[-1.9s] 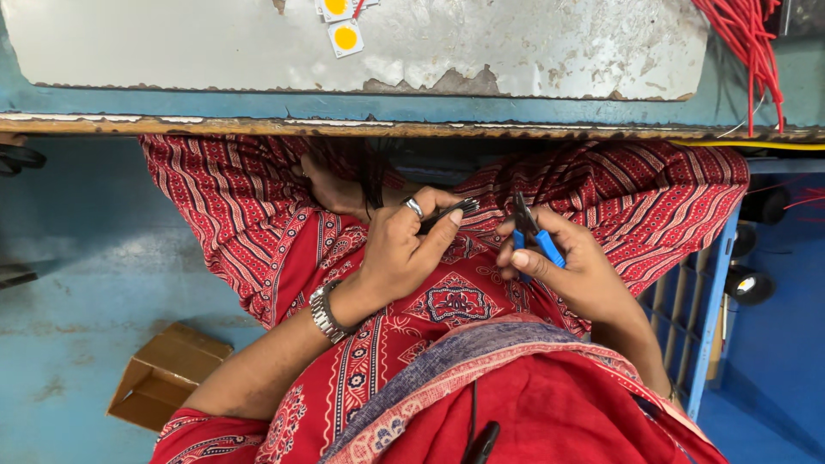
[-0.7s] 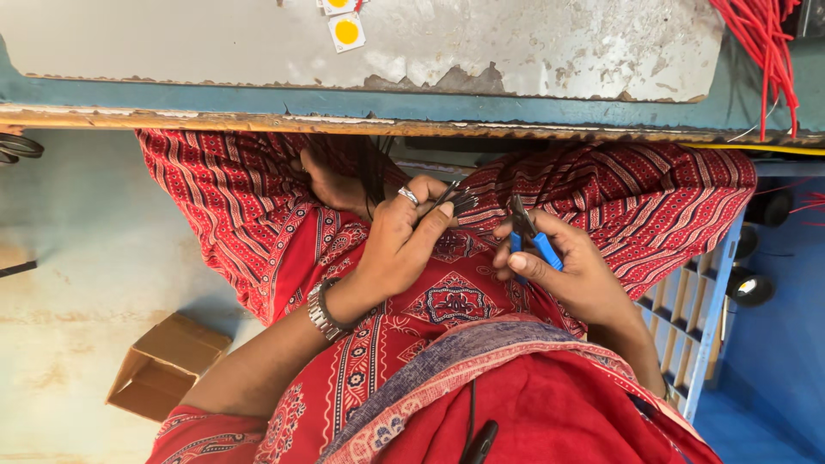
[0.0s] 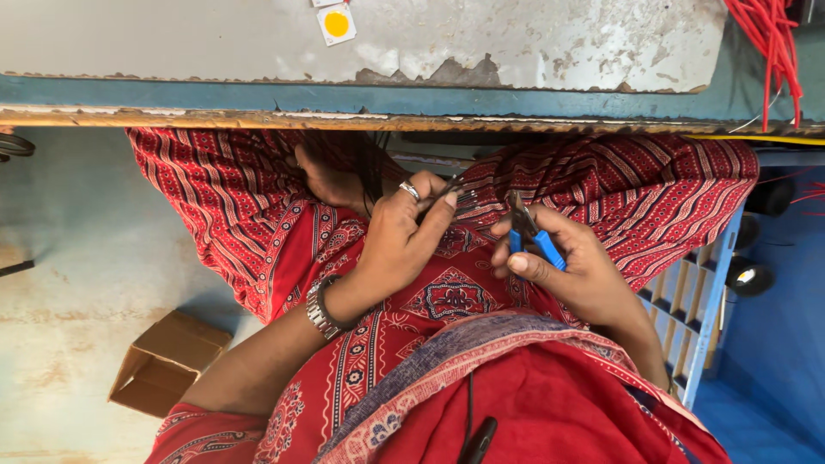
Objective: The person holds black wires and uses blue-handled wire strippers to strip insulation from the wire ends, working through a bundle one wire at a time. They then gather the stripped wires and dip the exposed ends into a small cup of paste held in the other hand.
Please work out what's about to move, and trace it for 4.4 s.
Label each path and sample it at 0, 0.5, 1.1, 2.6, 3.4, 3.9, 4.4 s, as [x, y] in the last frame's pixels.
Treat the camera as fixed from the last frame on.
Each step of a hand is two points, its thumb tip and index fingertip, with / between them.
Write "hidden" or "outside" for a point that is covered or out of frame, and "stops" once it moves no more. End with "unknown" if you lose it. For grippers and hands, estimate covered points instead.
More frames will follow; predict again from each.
left hand: [451, 198]/[446, 207] [457, 200]/[448, 210] [468, 214]/[467, 217] [473, 211]/[460, 229] [469, 207]/[470, 218] [464, 199]/[460, 219] [463, 199]/[446, 222]
right hand: [512, 260]/[499, 233] [511, 258]/[498, 232] [497, 269]/[490, 238] [493, 278]/[502, 253] [514, 259]/[510, 227] [509, 262]/[505, 233] [509, 261]/[505, 233]

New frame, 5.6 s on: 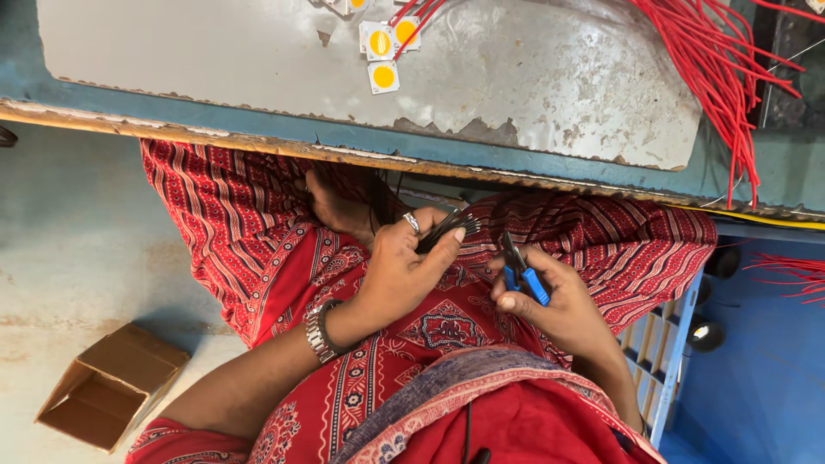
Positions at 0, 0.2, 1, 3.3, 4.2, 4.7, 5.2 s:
bundle of black wires: [432, 240] [429, 238] [417, 236] hidden outside outside outside
left hand: [459, 233]/[453, 236] [457, 232]/[451, 233] [444, 234]/[447, 224] [16, 125]/[33, 148] outside outside outside
right hand: [499, 299]/[494, 269] [499, 301]/[494, 268] [480, 303]/[475, 270] [611, 51]/[613, 44] [464, 148]/[471, 148] [456, 115]/[464, 116] [519, 101]/[526, 97]

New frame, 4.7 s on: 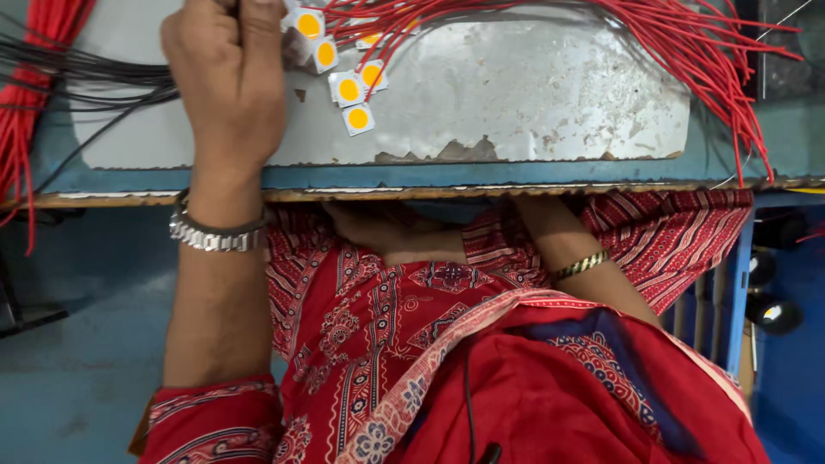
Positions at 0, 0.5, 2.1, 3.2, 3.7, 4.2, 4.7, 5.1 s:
bundle of black wires: [139, 77] [147, 77] [153, 79] [154, 84] [161, 83] [143, 84] [122, 86] [211, 147]
left hand: outside/[270, 32] [276, 11]/[277, 36] [275, 25]/[266, 56] [266, 39]/[274, 66] [280, 27]/[274, 57] unknown
right hand: [466, 122]/[475, 120] [529, 97]/[537, 91] [492, 155]/[492, 136] [492, 163]/[491, 145] [489, 161]/[490, 143] [486, 161]/[486, 145] [486, 161]/[485, 145] [484, 155]/[484, 139]

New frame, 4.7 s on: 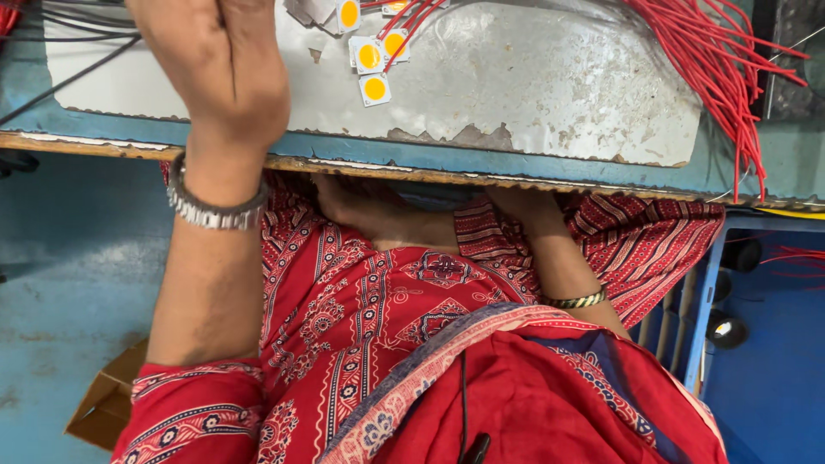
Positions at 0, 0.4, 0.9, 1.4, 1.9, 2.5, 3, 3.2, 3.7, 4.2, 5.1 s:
bundle of black wires: [113, 23] [213, 104] [240, 110] [247, 114] [252, 112] [253, 111] [246, 110] [248, 109] [32, 128] [252, 219] [372, 268]
left hand: outside/[248, 11] [358, 119]/[336, 128] [378, 130]/[362, 131] [395, 131]/[371, 138] [396, 127]/[370, 131] [387, 130]/[362, 135] [387, 119]/[377, 119] [388, 118]/[370, 127] [204, 88]/[171, 39] outside [490, 253]/[476, 260]
right hand: [481, 157]/[482, 142] [480, 151]/[481, 135] [480, 158]/[481, 139] [486, 153]/[487, 135] [485, 149]/[487, 129] [479, 125]/[481, 104] [510, 152]/[513, 130] [507, 155]/[508, 133] [478, 219]/[460, 180] [473, 225]/[453, 189] [503, 243]/[485, 229]

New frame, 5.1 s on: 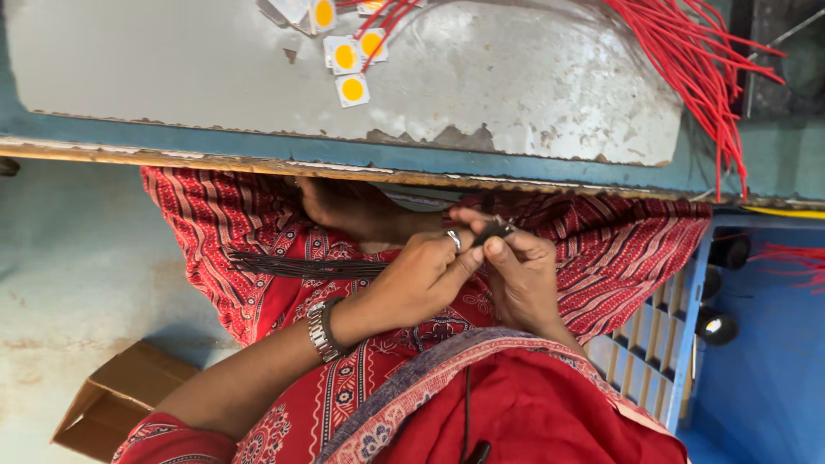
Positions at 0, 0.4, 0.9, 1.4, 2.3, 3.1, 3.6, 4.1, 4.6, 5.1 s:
bundle of black wires: [361, 269] [407, 261] [430, 258] [423, 254] [423, 252] [421, 239] [419, 235] [420, 233] [507, 243] [493, 236]
left hand: [479, 253]/[465, 260] [544, 309]/[527, 300] [549, 334]/[537, 327] [536, 304]/[519, 307] [532, 301]/[527, 297] [532, 288]/[534, 275] [526, 291]/[527, 268] [528, 280]/[515, 275] [504, 252]/[506, 254] [493, 249]/[501, 255]
right hand: [492, 243]/[475, 229] [575, 297]/[566, 270] [578, 327]/[569, 297] [568, 295]/[577, 262] [564, 280]/[576, 252] [559, 274]/[569, 250] [556, 265]/[565, 243] [553, 265]/[565, 233] [529, 246]/[541, 206] [512, 241]/[530, 197]

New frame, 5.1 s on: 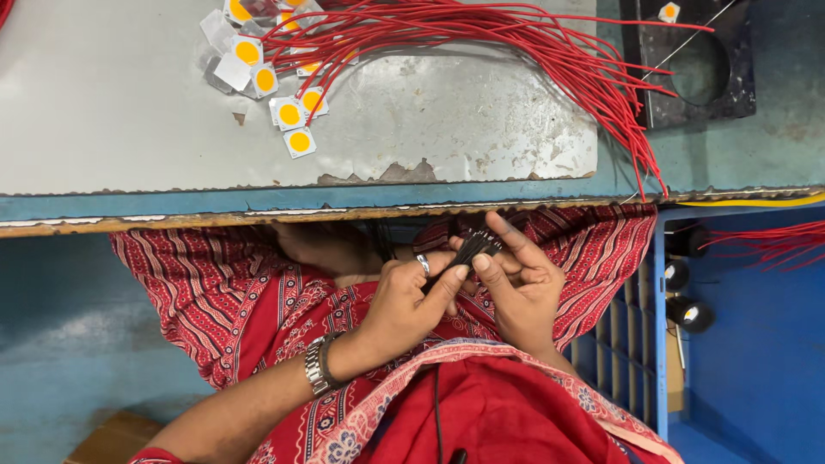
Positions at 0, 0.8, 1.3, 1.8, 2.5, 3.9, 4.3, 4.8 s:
bundle of black wires: [462, 258] [465, 264] [472, 271] [387, 258] [392, 255] [396, 259] stops
left hand: [461, 270]/[471, 275] [463, 277]/[475, 283] [471, 284]/[476, 301] [489, 297]/[487, 286] [485, 299]/[485, 286] [481, 292]/[478, 287] [477, 283]/[476, 280] [488, 295]/[491, 294]
right hand: [480, 260]/[491, 217] [484, 265]/[493, 224] [485, 267]/[489, 231] [506, 277]/[511, 262] [507, 288]/[512, 272] [503, 279]/[514, 241] [498, 280]/[513, 237] [505, 278]/[515, 247]

